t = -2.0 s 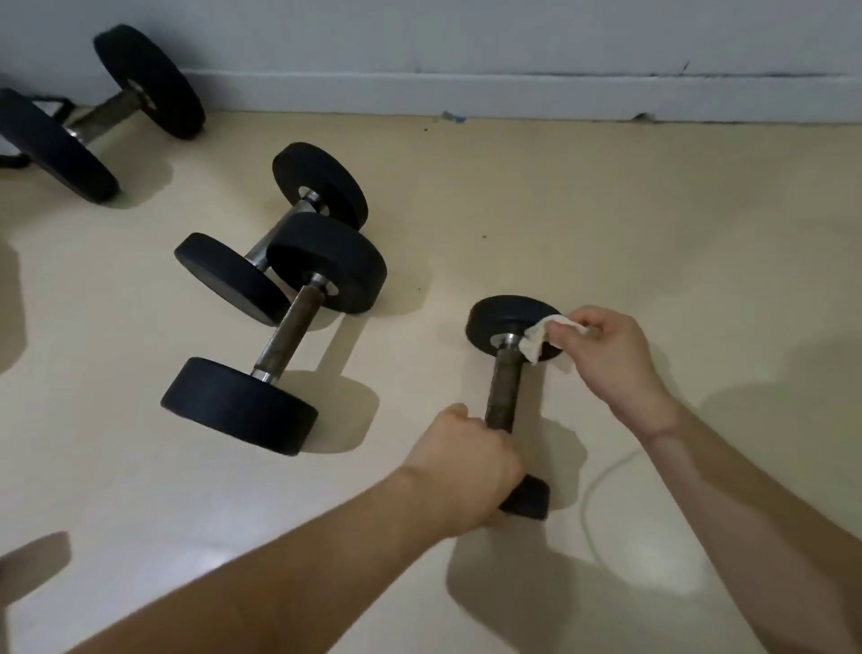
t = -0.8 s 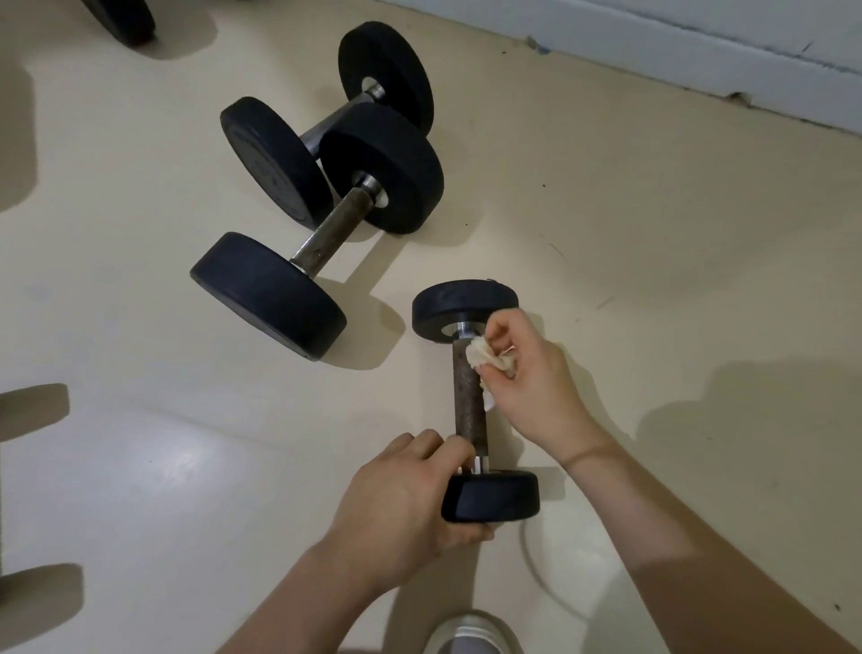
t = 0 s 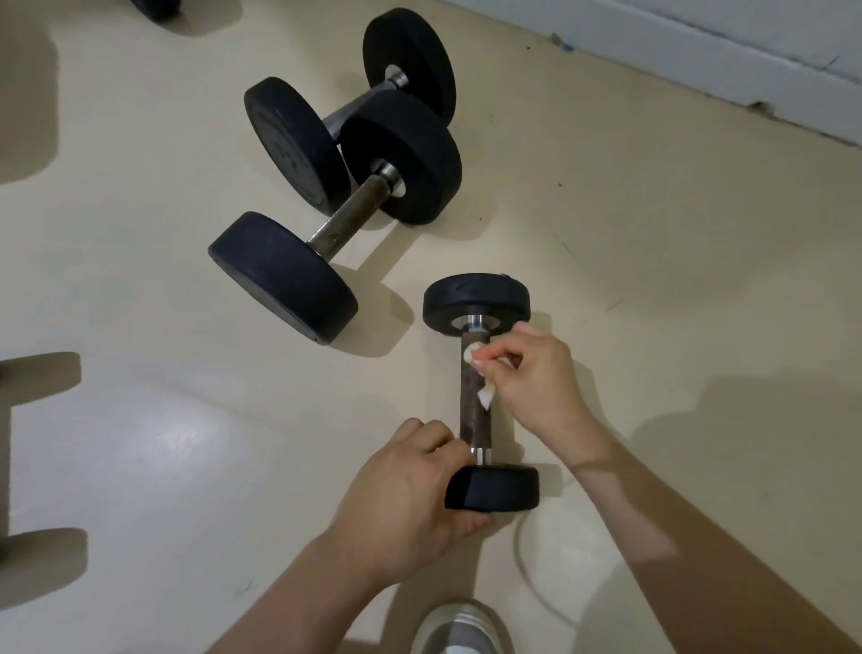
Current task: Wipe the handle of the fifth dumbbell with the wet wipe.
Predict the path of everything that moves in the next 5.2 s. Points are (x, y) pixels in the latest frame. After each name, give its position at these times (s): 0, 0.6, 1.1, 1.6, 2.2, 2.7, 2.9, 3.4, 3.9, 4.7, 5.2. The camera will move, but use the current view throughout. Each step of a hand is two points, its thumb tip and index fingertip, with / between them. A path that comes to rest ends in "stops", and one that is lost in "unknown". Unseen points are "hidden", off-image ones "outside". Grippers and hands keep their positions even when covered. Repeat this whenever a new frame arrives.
small black dumbbell: (477, 394) (490, 394) (502, 390) (472, 397) (447, 398) (417, 418) (418, 420) (393, 434) (321, 451) (295, 424) (301, 432)
crumpled wet wipe: (478, 364) (484, 361) (496, 417) (467, 378) (437, 365) (418, 443) (398, 370) (384, 455) (335, 412) (276, 443) (377, 455)
left hand: (494, 518)/(473, 474) (504, 518)/(522, 457) (523, 509)/(535, 469) (425, 510)/(496, 441) (440, 519)/(460, 464) (437, 554)/(446, 482) (438, 550)/(435, 483) (386, 586)/(393, 540) (214, 528)/(260, 503) (178, 497)/(206, 456) (287, 535)/(285, 515)
right hand: (475, 363)/(475, 362) (475, 355)/(478, 360) (504, 418)/(496, 415) (466, 379)/(466, 377) (438, 366)/(438, 360) (422, 446)/(418, 447) (403, 375)/(400, 374) (396, 451)/(386, 452) (349, 419)/(336, 411) (291, 447)/(275, 446) (382, 477)/(380, 443)

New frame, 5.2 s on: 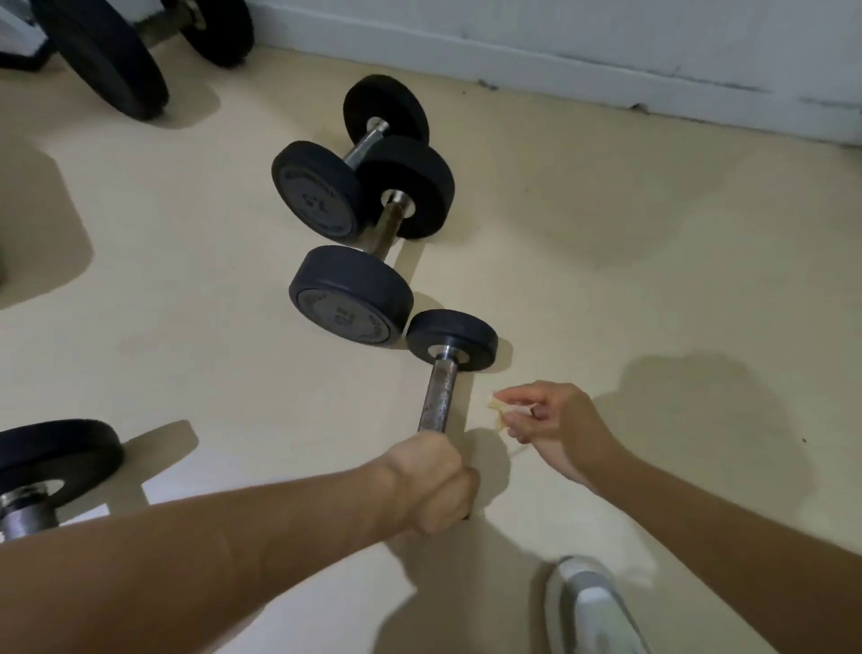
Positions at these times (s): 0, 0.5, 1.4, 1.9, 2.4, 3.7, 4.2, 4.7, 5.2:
small black dumbbell: (436, 411) (431, 437) (383, 474) (345, 480) (332, 478) (277, 499) (267, 505) (255, 506) (256, 502)
crumpled wet wipe: (498, 410) (452, 393) (368, 462) (349, 468) (316, 462) (238, 498) (200, 496) (184, 527) (219, 561)
left hand: (460, 486)/(445, 478) (487, 540)/(470, 501) (426, 573)/(399, 539) (345, 613)/(340, 575) (365, 604)/(346, 566) outside outside/(237, 646) outside outside
right hand: (508, 424)/(496, 401) (453, 402)/(447, 393) (393, 457)/(373, 471) (360, 469)/(347, 480) (330, 460)/(314, 469) (246, 484)/(227, 493) (217, 501)/(197, 506) (208, 528)/(187, 537) (230, 554)/(220, 569)

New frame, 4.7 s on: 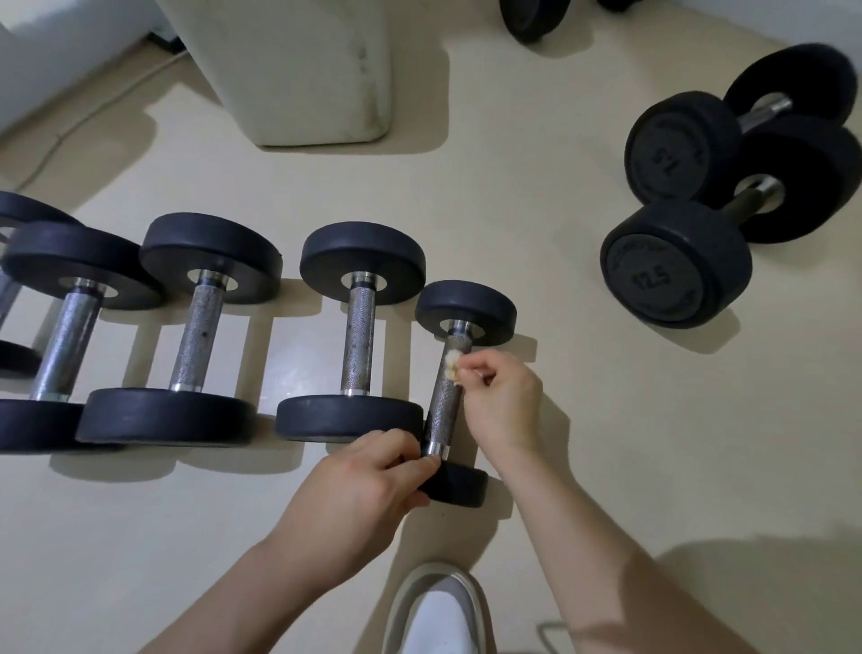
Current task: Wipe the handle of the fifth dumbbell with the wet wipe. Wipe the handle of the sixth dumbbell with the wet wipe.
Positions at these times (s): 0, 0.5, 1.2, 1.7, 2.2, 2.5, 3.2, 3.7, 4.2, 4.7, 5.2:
small black dumbbell: (447, 392) (450, 390) (471, 391) (554, 434) (554, 434) (554, 434) (554, 434) (627, 433) (844, 355) stops
thick black 12.5 dumbbell: (735, 212) (735, 212) (735, 212) (735, 212) (735, 212) (735, 212) (735, 212) (768, 213) (790, 227) (841, 267) outside
crumpled wet wipe: (453, 364) (464, 406) (489, 325) (519, 226) (675, 180) (774, 155) (813, 252) (831, 259) (847, 267) outside outside
left hand: (417, 503)/(434, 463) (420, 512)/(436, 479) (434, 444)/(443, 452) (519, 210)/(503, 211) (631, 193)/(639, 176) (735, 121)/(741, 137) (775, 336)/(737, 310) (626, 320)/(618, 303) (773, 267)/(734, 217) (841, 289)/(808, 269) outside
right hand: (465, 376)/(453, 372) (471, 406)/(464, 411) (450, 400)/(437, 404) (541, 210)/(535, 212) (733, 148)/(731, 165) (819, 181)/(807, 169) (854, 201)/(851, 211) (720, 269)/(738, 246) (793, 288)/(775, 267) outside outside

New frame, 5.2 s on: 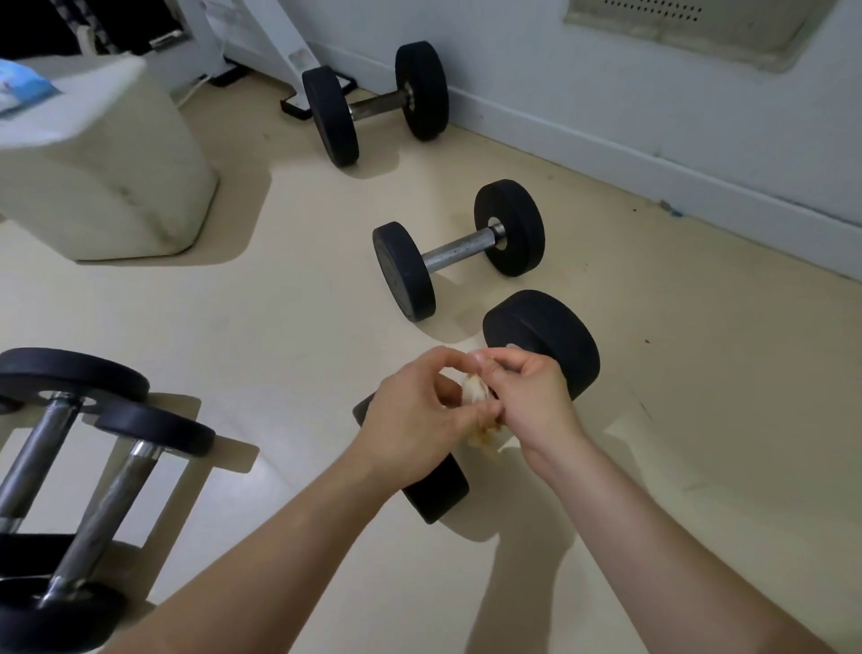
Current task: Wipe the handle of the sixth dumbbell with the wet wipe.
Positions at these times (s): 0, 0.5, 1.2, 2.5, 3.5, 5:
thick black 12.5 dumbbell: (478, 401) (478, 401) (468, 387) (450, 359) (476, 419) (496, 434)
crumpled wet wipe: (478, 405) (499, 356) (479, 372) (459, 396) (502, 394) hidden
left hand: (501, 398)/(478, 366) (490, 345)/(486, 356) (460, 363)/(466, 341) (461, 396)/(451, 400) (449, 528)/(455, 427) (398, 496)/(444, 486)
right hand: (477, 352)/(468, 352) (500, 331)/(499, 313) (525, 344)/(533, 323) (466, 395)/(456, 383) (501, 400)/(497, 392) (528, 451)/(512, 437)

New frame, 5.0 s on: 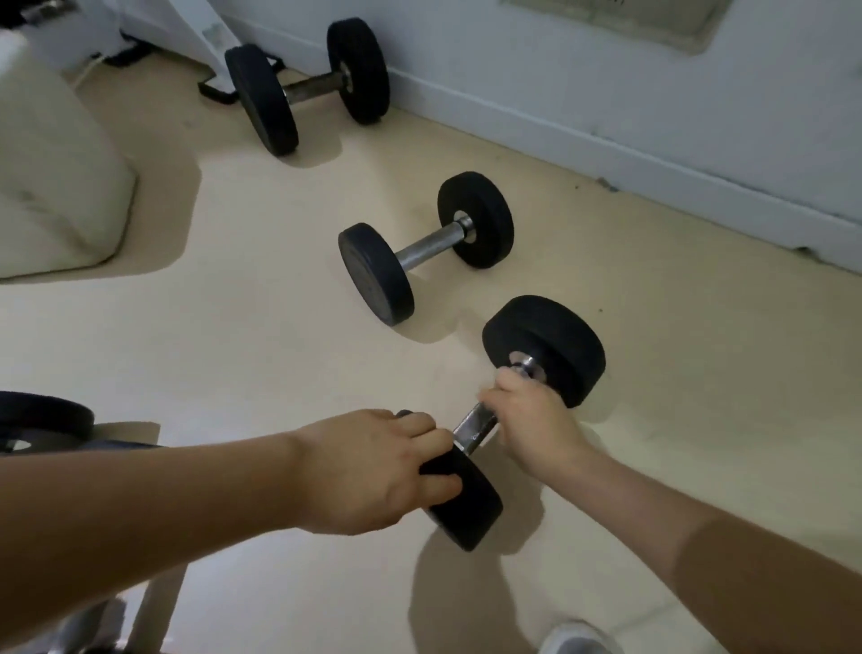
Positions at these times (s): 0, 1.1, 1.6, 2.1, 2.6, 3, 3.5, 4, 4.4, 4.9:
thick black 12.5 dumbbell: (488, 414) (513, 434) (505, 411) (458, 384) (506, 417) (524, 417) (538, 423) (576, 451) (607, 472) (668, 501)
crumpled wet wipe: hidden (529, 393) (495, 426) (472, 362) (507, 402) (516, 394) (511, 449) (536, 463) (590, 428) (612, 491)
left hand: (406, 488)/(448, 471) (493, 528)/(494, 533) (409, 502)/(465, 481) (390, 456)/(428, 411) (506, 513)/(513, 472) (557, 551)/(536, 488) (550, 537)/(467, 449) (564, 530)/(489, 454) (645, 583)/(551, 495) (718, 647)/(664, 533)
right hand: (515, 426)/(498, 415) (543, 423)/(521, 416) (512, 434)/(496, 427) (481, 362)/(474, 356) (524, 402)/(507, 400) (532, 401)/(517, 390) (539, 448)/(515, 449) (564, 466)/(542, 459) (608, 435)/(584, 429) (651, 526)/(619, 501)

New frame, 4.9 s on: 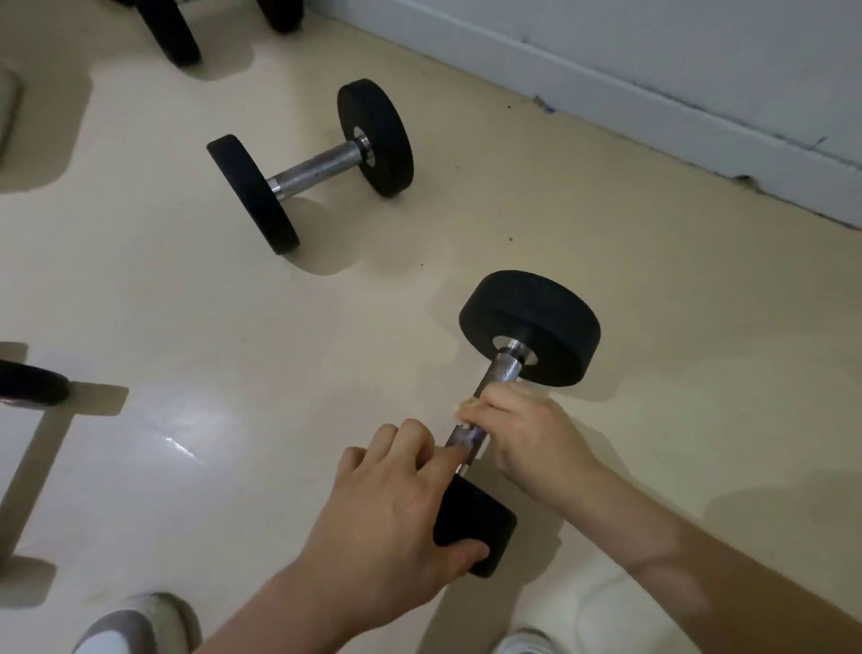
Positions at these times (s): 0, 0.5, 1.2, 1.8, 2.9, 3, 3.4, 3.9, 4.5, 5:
thick black 12.5 dumbbell: (482, 414) (522, 449) (606, 494) (674, 531) (751, 576) (766, 586) (830, 620) outside outside outside
crumpled wet wipe: (465, 413) (524, 391) (600, 449) (658, 467) (695, 565) (719, 507) (778, 539) (817, 637) outside outside
left hand: (491, 549)/(477, 446) (531, 617)/(561, 583) outside/(638, 636) outside/(671, 616) outside outside outside outside outside outside
right hand: (499, 447)/(467, 422) (547, 427)/(528, 404) (614, 493)/(596, 464) (658, 501)/(651, 488) (711, 572)/(694, 569) (735, 521)/(718, 513) (792, 557)/(771, 547) (831, 636)/(817, 619) outside outside

